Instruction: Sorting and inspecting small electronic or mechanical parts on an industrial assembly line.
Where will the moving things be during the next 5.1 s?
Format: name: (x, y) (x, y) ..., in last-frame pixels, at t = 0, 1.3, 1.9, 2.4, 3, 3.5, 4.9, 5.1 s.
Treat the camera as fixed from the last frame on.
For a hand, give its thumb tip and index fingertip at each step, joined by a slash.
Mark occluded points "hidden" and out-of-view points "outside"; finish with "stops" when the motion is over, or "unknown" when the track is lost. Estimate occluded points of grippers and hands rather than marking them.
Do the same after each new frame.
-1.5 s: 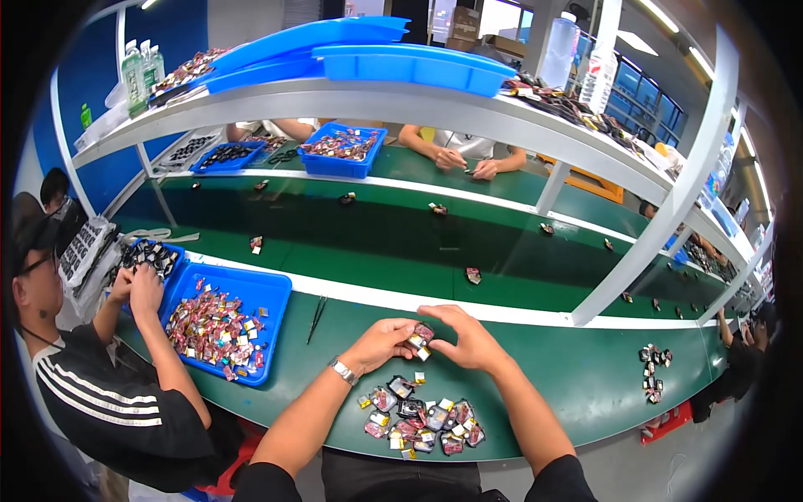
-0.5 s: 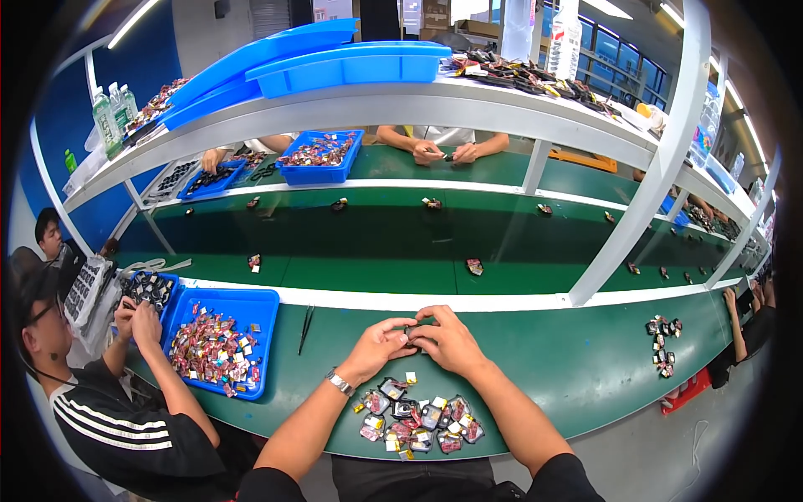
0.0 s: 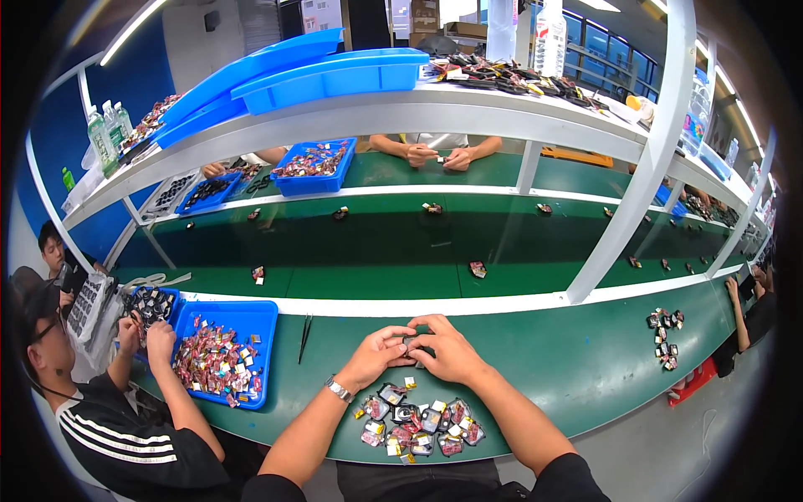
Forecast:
small black module with circuit board and battery: (409, 344) (402, 342) (402, 339) (402, 343) (431, 275) (468, 274) stops
small black module with circuit board and battery: (258, 274) (258, 274) (258, 274) (258, 274) (258, 274) (299, 270) (411, 342) (412, 342)
left hand: (404, 346)/(414, 332) (396, 340)/(403, 331) (396, 338)/(404, 327) (401, 338)/(406, 330) (392, 330)/(394, 324) (416, 354)/(418, 341) (402, 340)/(410, 332) (404, 344)/(412, 332)
right hand: (416, 354)/(414, 349) (405, 351)/(402, 342) (410, 346)/(409, 338) (409, 343)/(409, 334) (436, 269)/(438, 266) (298, 281)/(319, 261) (421, 353)/(417, 344) (419, 352)/(417, 346)

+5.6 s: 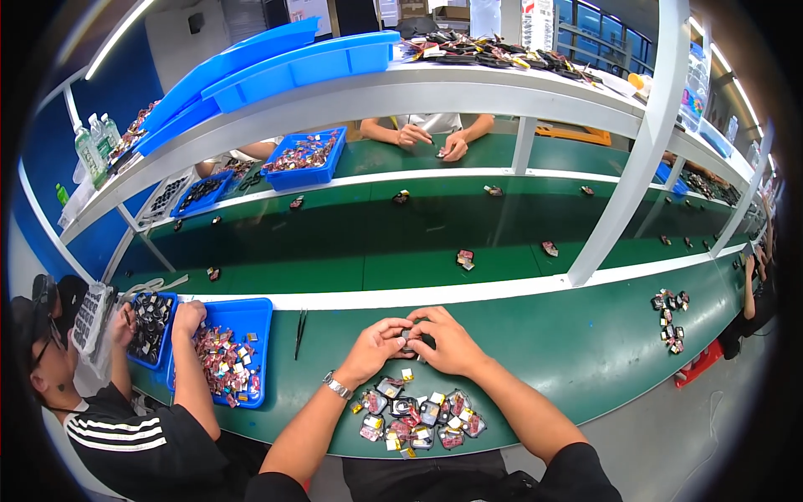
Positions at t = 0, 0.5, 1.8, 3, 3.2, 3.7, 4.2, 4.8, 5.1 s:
right hand: (414, 343)/(417, 341) (415, 344)/(413, 338) (411, 343)/(408, 334) (410, 334)/(408, 325) (411, 336)/(410, 326) (415, 338)/(411, 328) (416, 335)/(414, 328) stops

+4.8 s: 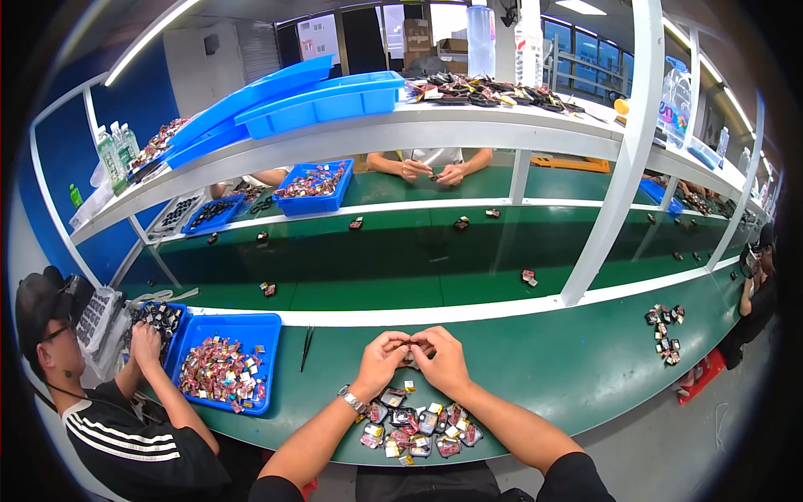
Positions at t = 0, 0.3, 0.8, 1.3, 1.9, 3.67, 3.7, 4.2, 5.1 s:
small black module with circuit board and battery: (410, 351) (412, 348) (384, 341) (387, 336) (392, 338) (466, 284) stops
small black module with circuit board and battery: (269, 289) (269, 289) (269, 289) (269, 289) (269, 289) (375, 365) (380, 365) (389, 346) (401, 355)
right hand: (415, 347)/(415, 338) (416, 347)/(416, 339) (400, 341)/(400, 333) (398, 347)/(398, 339) (400, 344)/(400, 336) (426, 365)/(415, 337) (426, 364)/(415, 337) (414, 350)/(413, 335) (413, 355)/(410, 347)

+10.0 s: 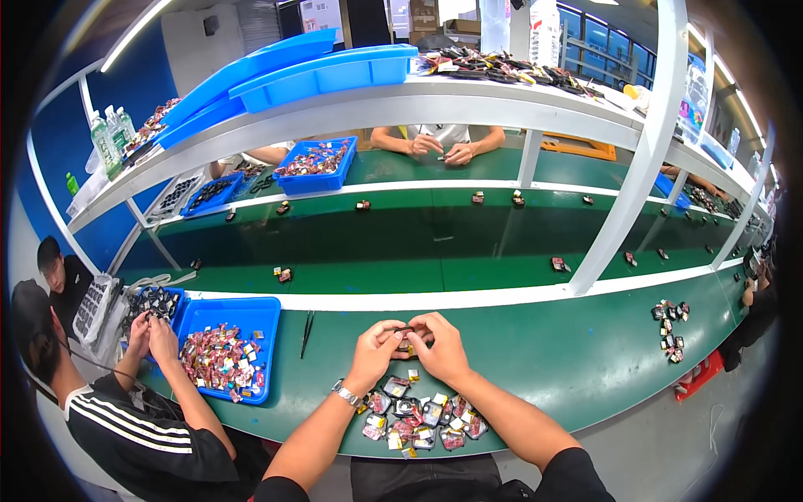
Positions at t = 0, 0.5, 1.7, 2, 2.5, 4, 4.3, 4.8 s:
small black module with circuit board and battery: (405, 339) (462, 267) (551, 250) stops
small black module with circuit board and battery: (397, 387) (397, 387) (422, 334) (414, 339) (410, 346) (414, 341) stops
left hand: (401, 334)/(405, 326) (385, 326)/(387, 316) (409, 328)/(419, 320) (410, 333)/(417, 326) (412, 342)/(420, 333) (406, 337)/(415, 329) stops
right hand: (410, 336)/(411, 328) (466, 257)/(466, 254) (431, 323)/(435, 317) (424, 334)/(422, 326) (424, 354)/(418, 345) (420, 346)/(419, 340) stops

